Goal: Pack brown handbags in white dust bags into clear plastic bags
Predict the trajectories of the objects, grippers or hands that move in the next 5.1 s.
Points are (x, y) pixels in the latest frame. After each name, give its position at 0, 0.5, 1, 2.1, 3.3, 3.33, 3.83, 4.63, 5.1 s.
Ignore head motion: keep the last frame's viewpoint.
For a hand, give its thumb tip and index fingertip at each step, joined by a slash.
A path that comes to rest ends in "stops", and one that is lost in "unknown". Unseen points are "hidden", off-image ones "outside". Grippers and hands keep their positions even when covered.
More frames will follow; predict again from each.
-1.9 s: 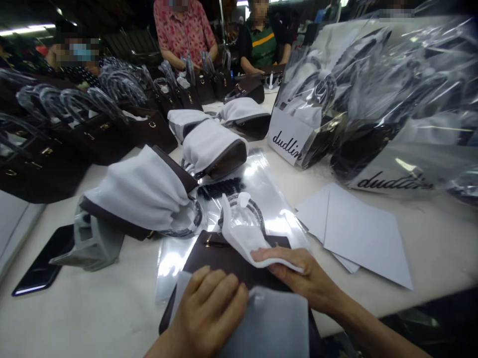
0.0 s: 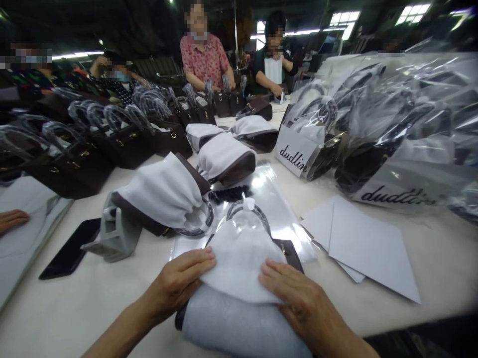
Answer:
brown handbag in white wrap: (239, 283) (243, 299) (247, 326) (246, 297) (231, 320) (231, 319) (227, 319) (225, 324) (224, 325)
left hand: (200, 275)/(217, 263) (230, 293)/(250, 270) (255, 254)/(262, 243) (247, 325)/(254, 324) (187, 302)/(202, 293) (186, 300)/(201, 293) (195, 330)/(207, 331) (198, 355)/(204, 348) outside/(202, 349)
right hand: (282, 295)/(260, 280) (281, 294)/(263, 278) outside/(274, 334) (277, 288)/(275, 291) (218, 319)/(216, 298) (218, 321)/(217, 304) (231, 327)/(214, 331) (209, 338)/(206, 339) (236, 290)/(229, 278)

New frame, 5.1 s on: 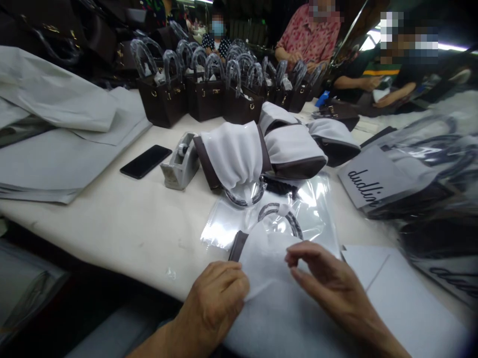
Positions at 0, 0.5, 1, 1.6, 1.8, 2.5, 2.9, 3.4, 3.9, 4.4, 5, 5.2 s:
brown handbag in white wrap: (276, 288) (283, 276) (280, 293) (305, 289) (305, 269) (281, 249) (271, 252) (271, 253) (275, 253) (274, 256) (272, 251) (271, 253)
left hand: (241, 296)/(252, 294) (246, 298)/(250, 295) (244, 284)/(241, 282) (264, 293)/(247, 250) (254, 274)/(237, 234) (235, 240)/(226, 220) (225, 248)/(222, 228) (227, 241)/(227, 221) (235, 232)/(234, 210) (268, 275)/(273, 250) (271, 285)/(293, 262) (281, 284)/(293, 260)
right hand: (301, 270)/(298, 256) (325, 317)/(328, 315) unknown

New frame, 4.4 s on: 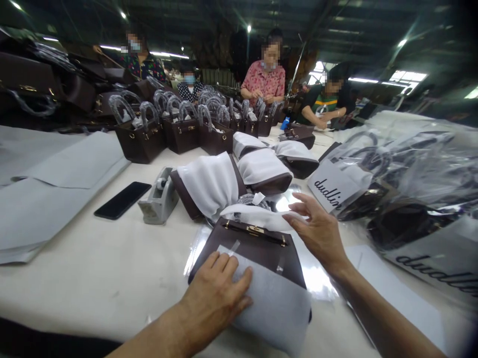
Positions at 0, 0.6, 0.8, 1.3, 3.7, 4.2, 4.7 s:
brown handbag in white wrap: (252, 276) (251, 272) (251, 274) (248, 263) hidden hidden (234, 263)
piece of clear tape: hidden hidden hidden hidden hidden (129, 211) (160, 184)
left hand: (249, 298)/(252, 270) (256, 310)/(272, 279) (264, 305)/(272, 277) (260, 277)/(261, 260) unknown
right hand: (286, 217)/(293, 199) (287, 200)/(282, 202) (286, 244)/(276, 244) (292, 290)/(274, 270) (150, 194)/(146, 197) (133, 207)/(130, 210) (159, 187)/(166, 194)

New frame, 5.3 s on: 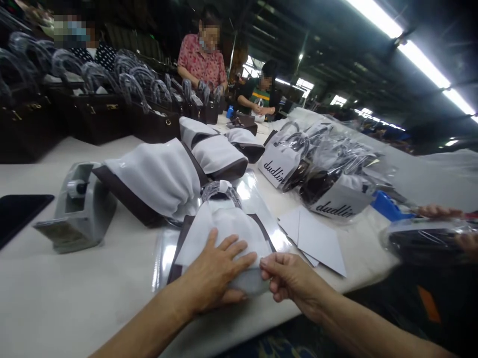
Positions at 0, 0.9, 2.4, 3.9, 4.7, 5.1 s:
brown handbag in white wrap: (224, 249) (227, 254) (238, 244) (239, 247) (240, 245) (242, 245)
piece of clear tape: hidden hidden hidden outside (189, 277) (191, 277)
left hand: (243, 299)/(259, 257) (247, 296)/(260, 255) (184, 294)/(182, 270) (183, 291)/(187, 274) (178, 282)/(197, 267) (184, 280)/(194, 276)
right hand: (258, 258)/(265, 269) (274, 291)/(281, 292) (208, 277)/(194, 267) outside (194, 272)/(189, 279) (191, 272)/(183, 285)

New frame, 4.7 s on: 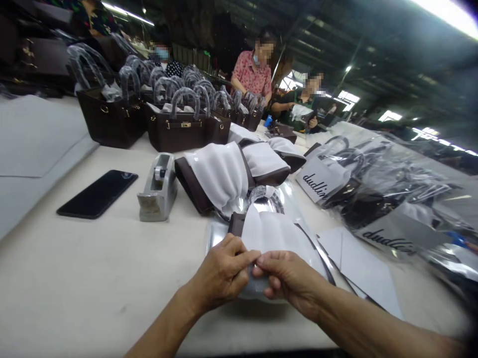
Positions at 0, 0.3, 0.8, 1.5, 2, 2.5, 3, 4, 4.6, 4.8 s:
brown handbag in white wrap: (275, 251) (275, 248) (276, 251) (275, 272) (273, 255) (270, 240) stops
brown handbag in white wrap: (214, 177) (214, 177) (214, 177) (214, 177) (214, 177) (216, 174) (222, 137) (216, 146) stops
clear plastic bag: (284, 209) (284, 209) (284, 209) (284, 209) (284, 209) (284, 209) (284, 209) (284, 209) (266, 211) (263, 214)
left hand: (246, 266)/(261, 257) (248, 265)/(254, 265) (247, 262)/(260, 259) (254, 327)/(261, 299) (221, 245)/(202, 224) (213, 184)/(194, 187) (224, 139)/(210, 124) (236, 233)/(240, 229) (239, 230)/(250, 222) (245, 229)/(255, 219)
right hand: (257, 261)/(255, 265) (258, 260)/(250, 269) (270, 311)/(260, 271) (308, 199)/(300, 194) unknown

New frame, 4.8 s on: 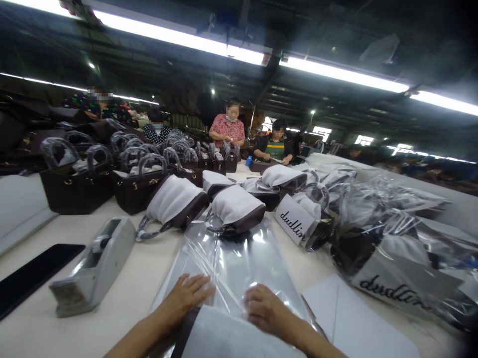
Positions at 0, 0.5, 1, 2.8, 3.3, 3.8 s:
clear plastic bag: (228, 276) (231, 267) (232, 261) (231, 232) (230, 209) (272, 128)
left hand: (201, 306)/(214, 288) (224, 281)/(228, 248) (202, 281)/(210, 257) (204, 216)/(212, 218) (209, 244)/(220, 240) (201, 190)/(215, 172)
right hand: (246, 318)/(247, 320) (246, 273)/(241, 275) (246, 270)/(252, 272) unknown

